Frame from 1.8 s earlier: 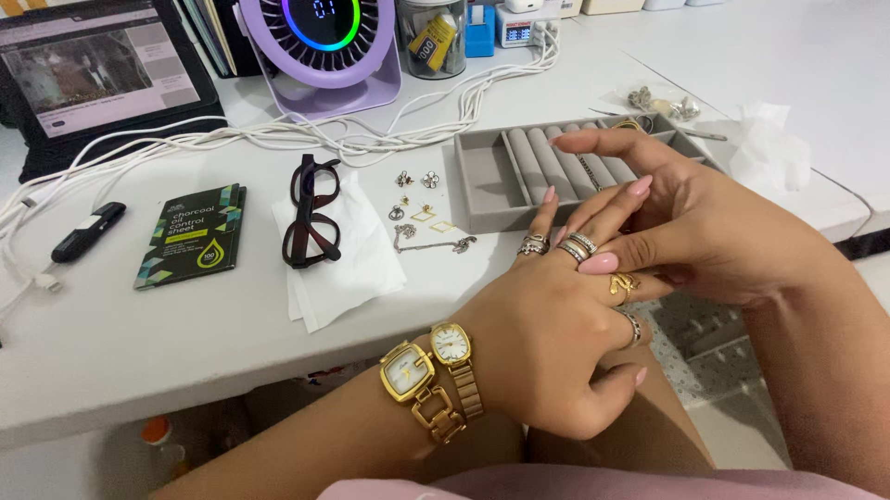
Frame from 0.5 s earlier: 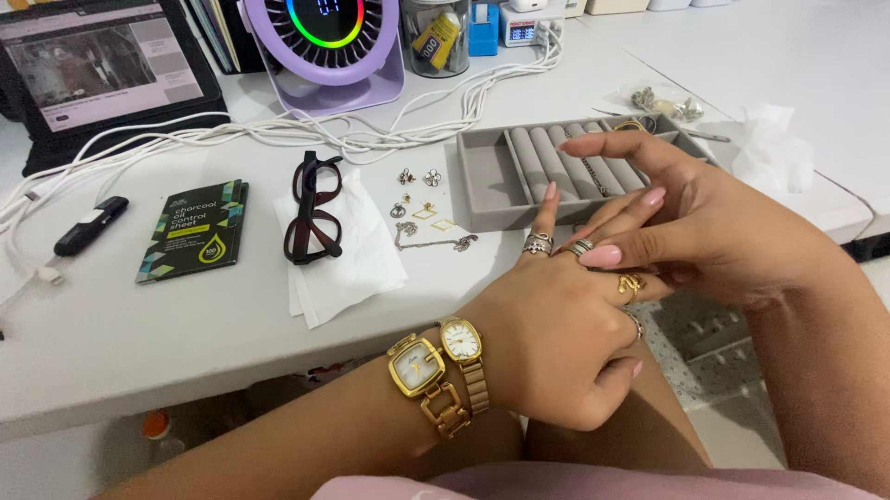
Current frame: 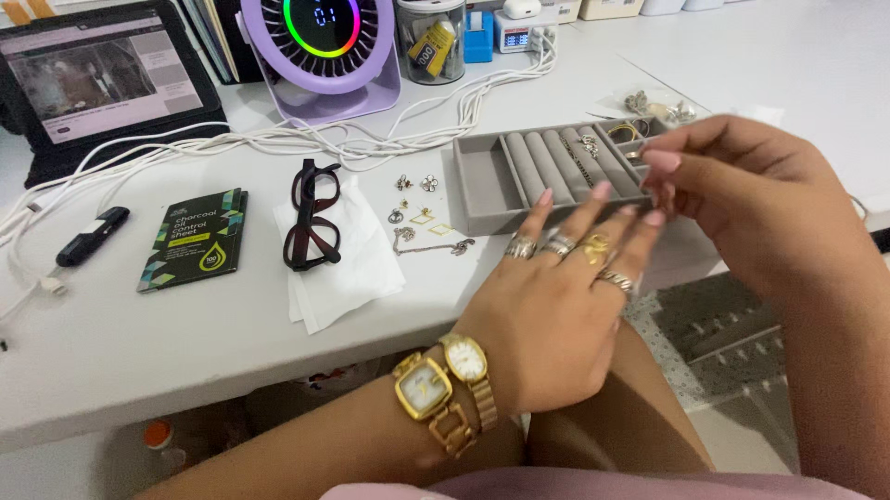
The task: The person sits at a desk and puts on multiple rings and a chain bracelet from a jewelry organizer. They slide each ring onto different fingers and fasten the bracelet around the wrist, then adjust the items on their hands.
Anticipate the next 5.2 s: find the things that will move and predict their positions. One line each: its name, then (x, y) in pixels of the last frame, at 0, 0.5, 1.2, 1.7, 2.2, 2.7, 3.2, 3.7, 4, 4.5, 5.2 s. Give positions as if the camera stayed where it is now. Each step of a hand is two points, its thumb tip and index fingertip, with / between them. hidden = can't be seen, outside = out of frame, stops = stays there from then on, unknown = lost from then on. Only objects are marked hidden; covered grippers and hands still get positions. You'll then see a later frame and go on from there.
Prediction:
gold snake ring: (595, 249) (585, 256) (565, 220) (568, 232) (584, 248) (606, 255) (676, 333) (693, 344) (692, 349) (673, 343) (678, 361)
left hand: (604, 318)/(644, 215) (608, 325)/(622, 203) (626, 290)/(614, 236) (623, 298)/(607, 254) (600, 330)/(603, 300) (619, 319)/(650, 290) (668, 412)/(681, 396) (657, 421)/(678, 411) (632, 420)/(676, 412) (637, 431)/(644, 423) (622, 439)/(625, 428)
right hand: (669, 161)/(657, 152) (652, 207)/(636, 206) (655, 208)/(639, 207) (650, 206)/(638, 203) (597, 244)/(553, 231) (609, 206)/(578, 190) (611, 271)/(586, 266) (626, 287)/(595, 276) (617, 279)/(588, 275) (604, 275)/(611, 283) (622, 289)/(594, 280)

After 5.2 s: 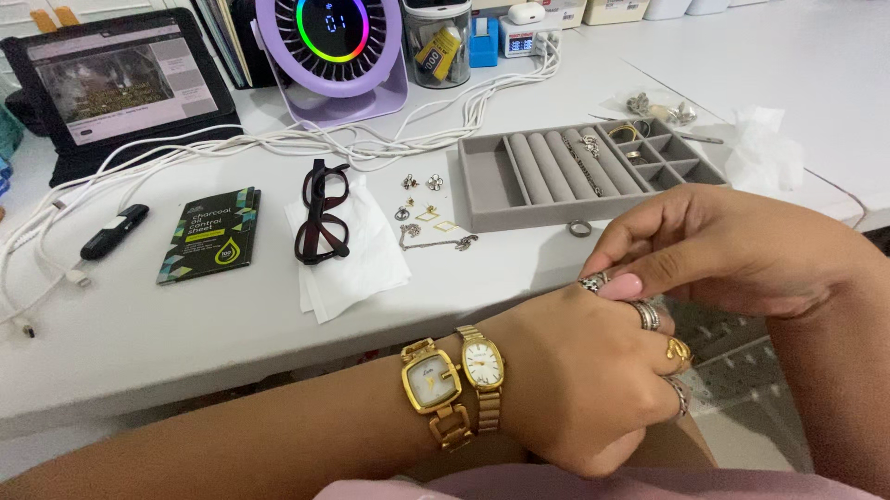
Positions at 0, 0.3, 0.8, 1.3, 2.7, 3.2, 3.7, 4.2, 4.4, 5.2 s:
gold snake ring: (677, 350) (669, 346) (656, 336) (656, 309) (659, 304) (630, 273) (643, 275) (615, 283) (613, 285) (649, 288)
left hand: (624, 425)/(626, 415) (616, 419)/(616, 417) (609, 410)/(605, 401) (622, 371)/(657, 359) (610, 386)/(630, 373) (602, 365)/(607, 348) (610, 365)/(597, 363) (595, 355)/(586, 352) (583, 362)/(577, 356) (609, 392)/(592, 384)
right hand: (624, 283)/(597, 275) (616, 286)/(592, 272) (618, 270)/(587, 254) (641, 263)/(586, 219) (624, 262)/(606, 242) (688, 225)/(666, 204) (659, 291)/(627, 266) (630, 259)/(613, 269) (621, 259)/(610, 275) (652, 322)/(629, 280)

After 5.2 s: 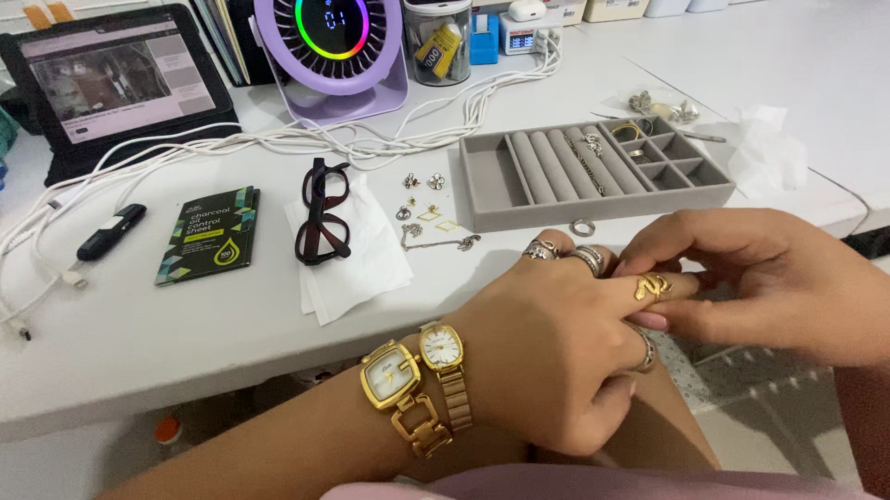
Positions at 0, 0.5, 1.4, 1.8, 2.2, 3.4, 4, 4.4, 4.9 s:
gold snake ring: (652, 286) (659, 310) (633, 253) (630, 252) (694, 211) (629, 265) (644, 267) (664, 204) (617, 216)
left hand: (613, 392)/(595, 384) (596, 413)/(585, 404) (611, 400)/(669, 398) (580, 391)/(652, 360) (593, 354)/(669, 290) (596, 361)/(590, 311) (605, 363)/(609, 317) (587, 306)/(630, 228) (603, 302)/(636, 219)
right hand: (656, 320)/(632, 279) (670, 342)/(642, 321) (655, 288)/(632, 262) (639, 280)/(618, 259) (702, 231)/(694, 220) (641, 286)/(613, 263) (665, 292)/(639, 259) (676, 233)/(684, 218) (647, 235)/(657, 212)

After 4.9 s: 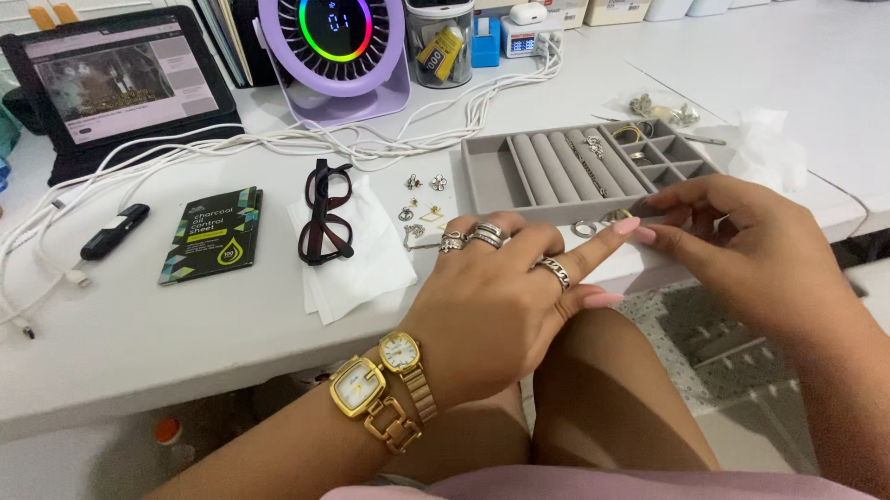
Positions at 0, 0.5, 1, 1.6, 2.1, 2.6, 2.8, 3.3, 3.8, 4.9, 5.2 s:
thin silver ring: (584, 228) hidden hidden hidden hidden (487, 216) (510, 200) (559, 213) (578, 236) (536, 225) (536, 226)
left hand: (603, 301)/(636, 219) (565, 300)/(589, 219) (581, 304)/(616, 208) (571, 330)/(611, 274) (543, 339)/(591, 299) (564, 329)/(586, 306) (583, 340)/(622, 307) (628, 393)/(657, 366) (653, 398)/(707, 363) (674, 313)/(642, 178) (653, 283)/(631, 226)
right hand: (647, 236)/(657, 213) (603, 248)/(608, 220) (624, 223)/(632, 223) (572, 161)/(560, 133) (512, 224)/(500, 174) (541, 157)/(525, 129) (545, 191)/(519, 140) (572, 219)/(536, 123) (597, 212)/(575, 129) (807, 144)/(785, 133) (785, 159)/(762, 164)

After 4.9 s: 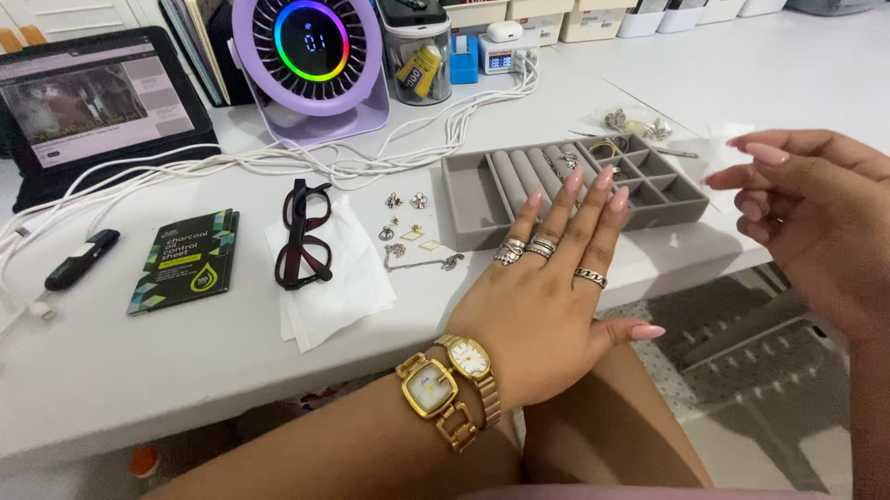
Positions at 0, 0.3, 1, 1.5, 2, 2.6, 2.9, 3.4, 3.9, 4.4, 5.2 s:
thin silver ring: (515, 244) (515, 245) (515, 247) (515, 249) (493, 238) (491, 237) (490, 239) stops
wide silver band ring: (609, 170) (609, 170) (609, 170) (609, 170) (623, 152) (642, 128) (653, 114) (629, 170) (605, 228) (596, 222) (584, 213)
left hand: (652, 331)/(615, 197) (630, 302)/(607, 245) (619, 322)/(578, 337) (607, 323)/(621, 286) (635, 308)/(636, 191) (650, 322)/(628, 190) (656, 324)/(625, 187) (661, 328)/(623, 190) (656, 323)/(635, 187) (650, 338)/(649, 205) (640, 334)/(643, 232)
right hand: (771, 160)/(749, 149) (752, 173)/(731, 178) (727, 168)/(709, 180) (649, 134)/(662, 123) (619, 158)/(622, 143) (618, 158)/(625, 152) (671, 103)/(660, 118) (645, 183)/(635, 139) (630, 238)/(610, 157) (640, 157)/(641, 104) (596, 225)/(586, 150)

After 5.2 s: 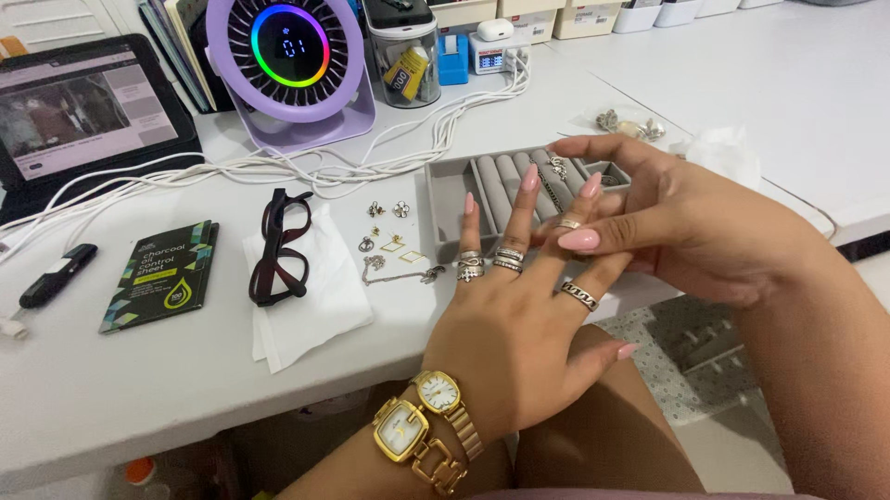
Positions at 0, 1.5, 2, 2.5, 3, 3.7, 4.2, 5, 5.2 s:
thin silver ring: (470, 256) (480, 258) (483, 255) stops
wide silver band ring: (570, 224) (539, 231) (537, 237) (533, 240) (534, 251) stops
left hand: (628, 352)/(630, 245) (615, 355)/(644, 257) (614, 354)/(645, 258) (608, 351)/(646, 260) (604, 356)/(648, 265) (602, 346)/(650, 271) (597, 352)/(649, 284) stops
right hand: (583, 236)/(575, 155) (561, 225)/(532, 136) (557, 247)/(520, 139) (557, 244)/(538, 154) (541, 258)/(517, 162) (549, 280)/(491, 149) (545, 260)/(497, 146) (546, 261)/(507, 150) (552, 269)/(509, 153)

